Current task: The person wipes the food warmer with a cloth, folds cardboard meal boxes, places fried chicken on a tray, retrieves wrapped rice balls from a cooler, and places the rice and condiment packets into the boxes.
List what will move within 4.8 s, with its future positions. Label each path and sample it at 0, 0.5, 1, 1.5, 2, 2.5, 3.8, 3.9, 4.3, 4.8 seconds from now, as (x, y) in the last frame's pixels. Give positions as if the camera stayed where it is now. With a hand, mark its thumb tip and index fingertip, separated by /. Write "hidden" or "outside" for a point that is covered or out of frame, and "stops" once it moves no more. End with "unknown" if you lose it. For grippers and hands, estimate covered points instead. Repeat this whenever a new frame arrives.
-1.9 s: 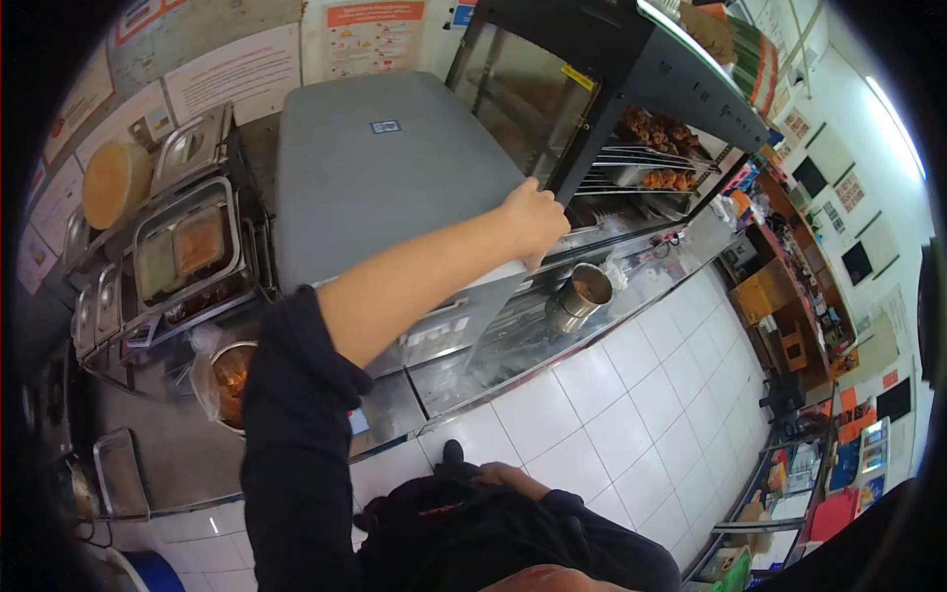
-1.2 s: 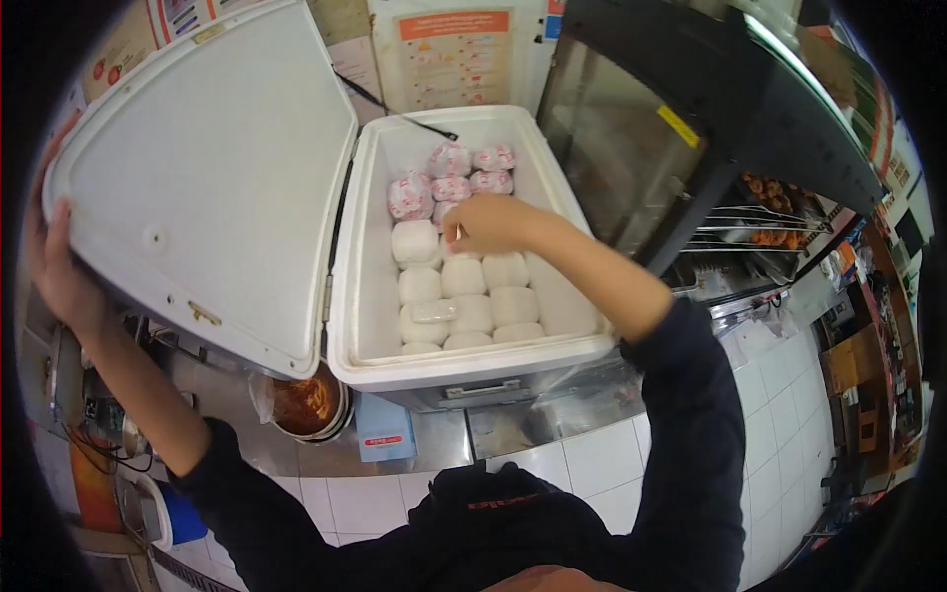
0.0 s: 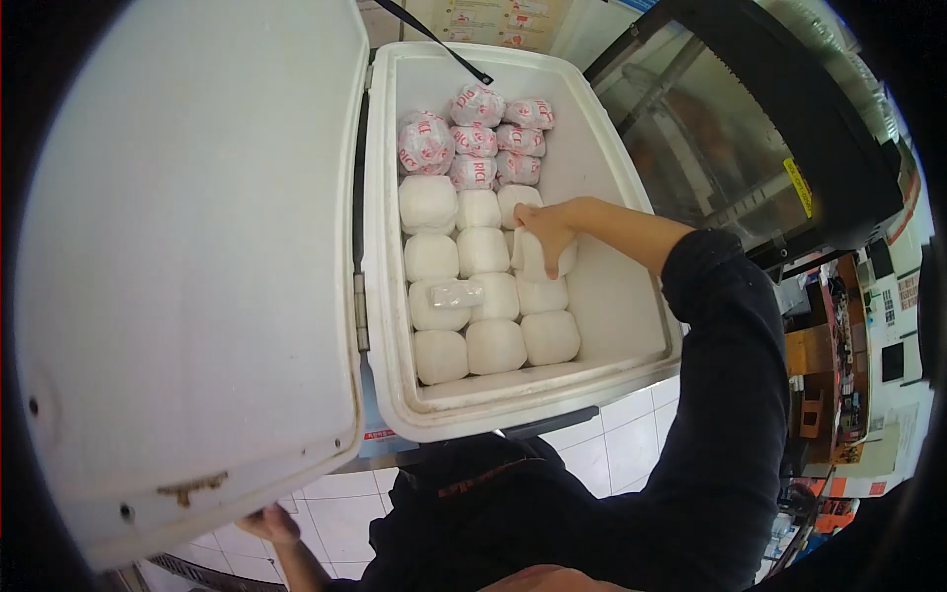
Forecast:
grey cooler lid with white underside: (200, 252) (165, 268) (165, 268) (175, 275) (154, 259) (850, 391) hidden hidden hidden hidden
white wrapped rice ball: (539, 255) (482, 473) (350, 546) (273, 537) outside outside (819, 335) (818, 327) (817, 281) (825, 268)
white wrapped rice ball: hidden (415, 403) (395, 522) (362, 508) (320, 485) (563, 527) (807, 353) (806, 343) (804, 292) (815, 278)
white wrapped rice ball: (542, 293) (542, 293) (542, 293) (565, 289) (646, 276) (837, 412) (820, 351) (825, 341) (824, 287) (828, 269)
white wrapped rice ball: (550, 337) (550, 337) (550, 337) (557, 336) (685, 332) (800, 445) (819, 366) (825, 355) (832, 304) (810, 261)
left hand: (268, 506)/(231, 479) (554, 545)/(431, 446) (346, 541)/(371, 476) (214, 505)/(248, 479) (268, 514)/(233, 426) outside/(700, 551) (824, 323)/(823, 341) (824, 317)/(821, 334) (819, 277)/(820, 282) (827, 264)/(825, 266)
right hand: (557, 274)/(521, 228) (551, 542)/(466, 390) (544, 310)/(528, 284) (570, 347)/(541, 319) (674, 394)/(624, 254) (798, 492)/(800, 421) (826, 367)/(817, 363) (831, 355)/(823, 351) (834, 304)/(830, 301) (810, 265)/(810, 263)

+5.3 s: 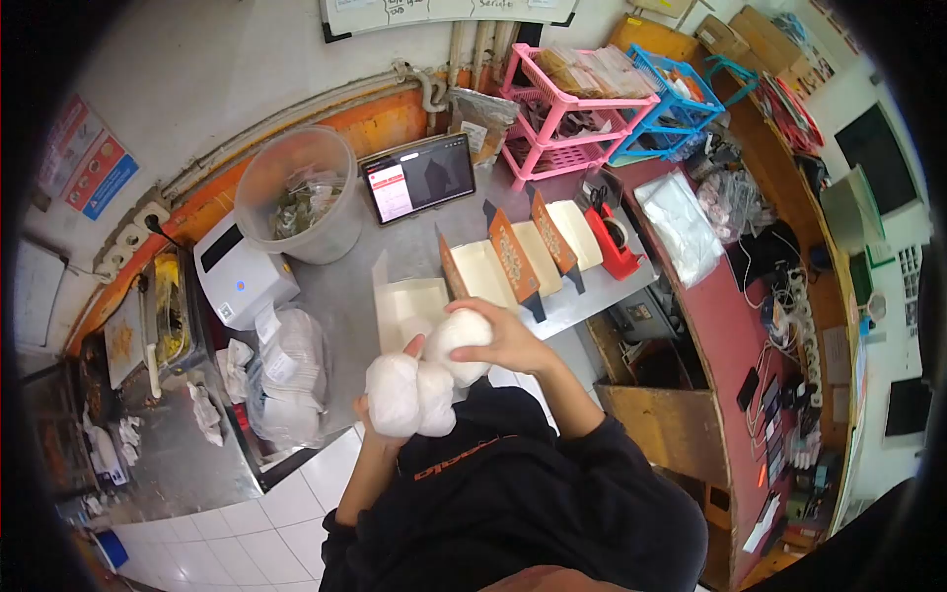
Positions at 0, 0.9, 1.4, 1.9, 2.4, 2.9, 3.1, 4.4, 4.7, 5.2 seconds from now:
white wrapped rice ball: (394, 394) (474, 278) (592, 223) (590, 212) (560, 243) stops
white wrapped rice ball: (432, 400) (449, 319) (455, 292) stops
white wrapped rice ball: (460, 345) hidden hidden (522, 267) stops
brown sauce packet: hidden hidden hidden hidden hidden (564, 68) (563, 57) (563, 252) stops
brown sauce packet: hidden hidden hidden hidden hidden hidden hidden hidden (575, 56) (530, 251)
left hand: (361, 393)/(405, 341) (484, 270)/(468, 272) (595, 236)/(574, 199) (524, 235)/(500, 215) (503, 284)/(482, 275) (496, 283)/(477, 275) (486, 278)/(465, 273) (498, 243)/(478, 235) (477, 260)/(458, 254) (518, 236)/(511, 230)
right hand: (463, 336)/(455, 303) (557, 247)/(548, 229) (600, 235)/(585, 205) (595, 212)/(590, 215) (592, 84)/(587, 78) (565, 67)/(564, 67) (572, 55)/(570, 55) (565, 82)/(564, 77) (577, 54)/(580, 55) (566, 144)/(554, 136)

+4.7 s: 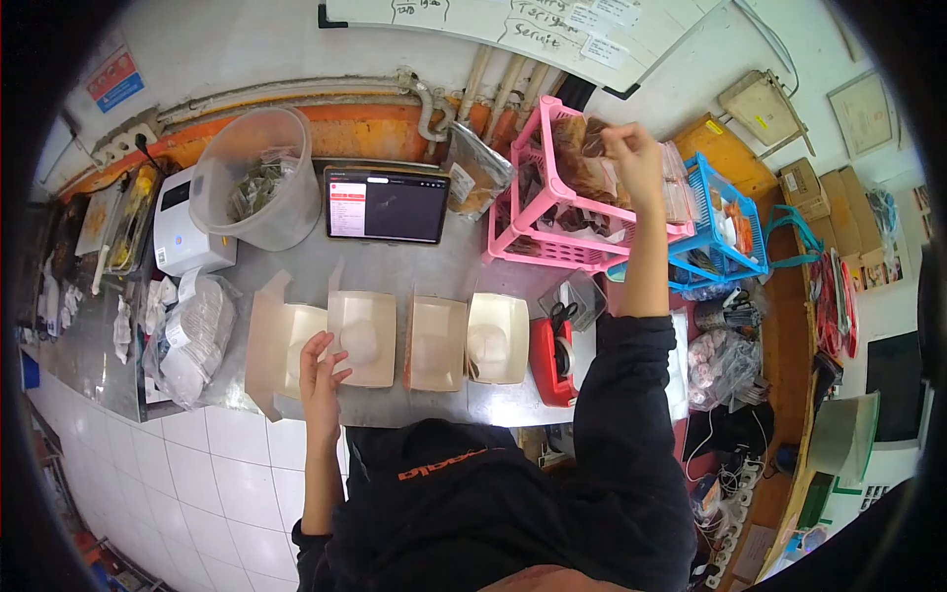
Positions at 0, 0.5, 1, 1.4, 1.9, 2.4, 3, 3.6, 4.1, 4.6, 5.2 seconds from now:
brown sauce packet: (596, 139) (393, 368) (399, 370) (403, 371) (406, 372) hidden hidden hidden hidden hidden hidden
brown sauce packet: hidden hidden hidden hidden (592, 122) (557, 132) (275, 346) hidden hidden hidden hidden
bunch of green condiment packets: hidden hidden hidden hidden hidden hidden hidden hidden hidden (220, 186) (205, 345)
left hand: (329, 354)/(325, 332) (389, 347)/(389, 334) (461, 383)/(453, 380) (425, 380)/(421, 377) (433, 392)/(429, 389) (419, 395)/(410, 358) (345, 372)/(353, 365) (243, 430)/(255, 413) (173, 411)/(182, 401) (180, 328)/(175, 290) (196, 323)/(208, 315)
right hand: (600, 137)/(604, 141) (481, 269)/(476, 249) (602, 134)/(608, 122) (568, 126)/(568, 116) (598, 114)/(595, 106) (558, 134)/(558, 129) (283, 362)/(277, 332) (214, 198)/(217, 194) (262, 177)/(265, 166) (207, 196)/(213, 174) (276, 364)/(280, 354)

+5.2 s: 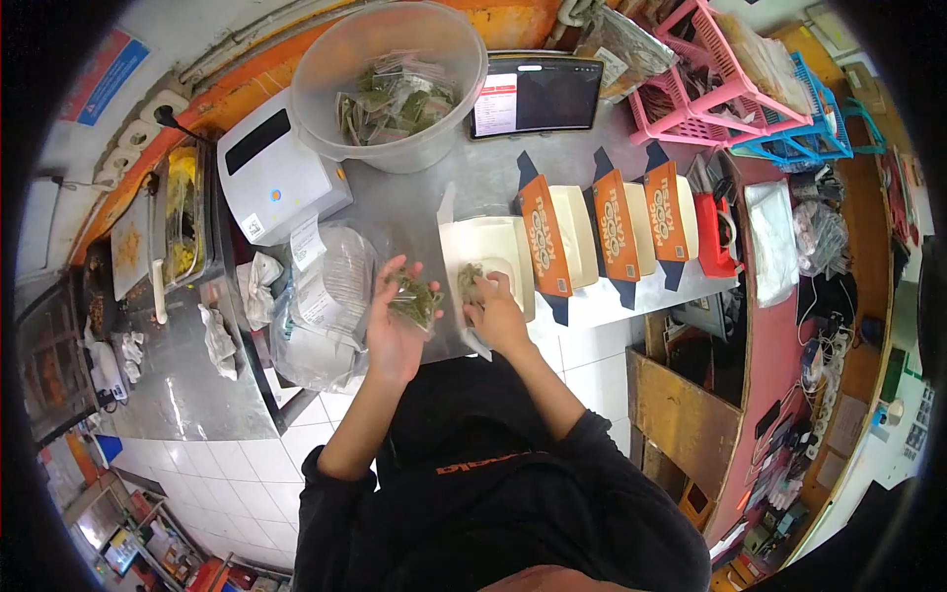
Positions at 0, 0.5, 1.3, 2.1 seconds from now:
bunch of green condiment packets: (414, 300) (439, 322) (534, 279) (635, 267)
green condiment packet: (471, 283) (477, 290) hidden (582, 272)
left hand: (391, 277)/(400, 260) (423, 297)/(423, 284) (549, 262)/(545, 256) (621, 249)/(620, 250)
right hand: (483, 294)/(485, 280) (486, 305)/(482, 296) (564, 252)/(573, 242) (676, 236)/(688, 229)

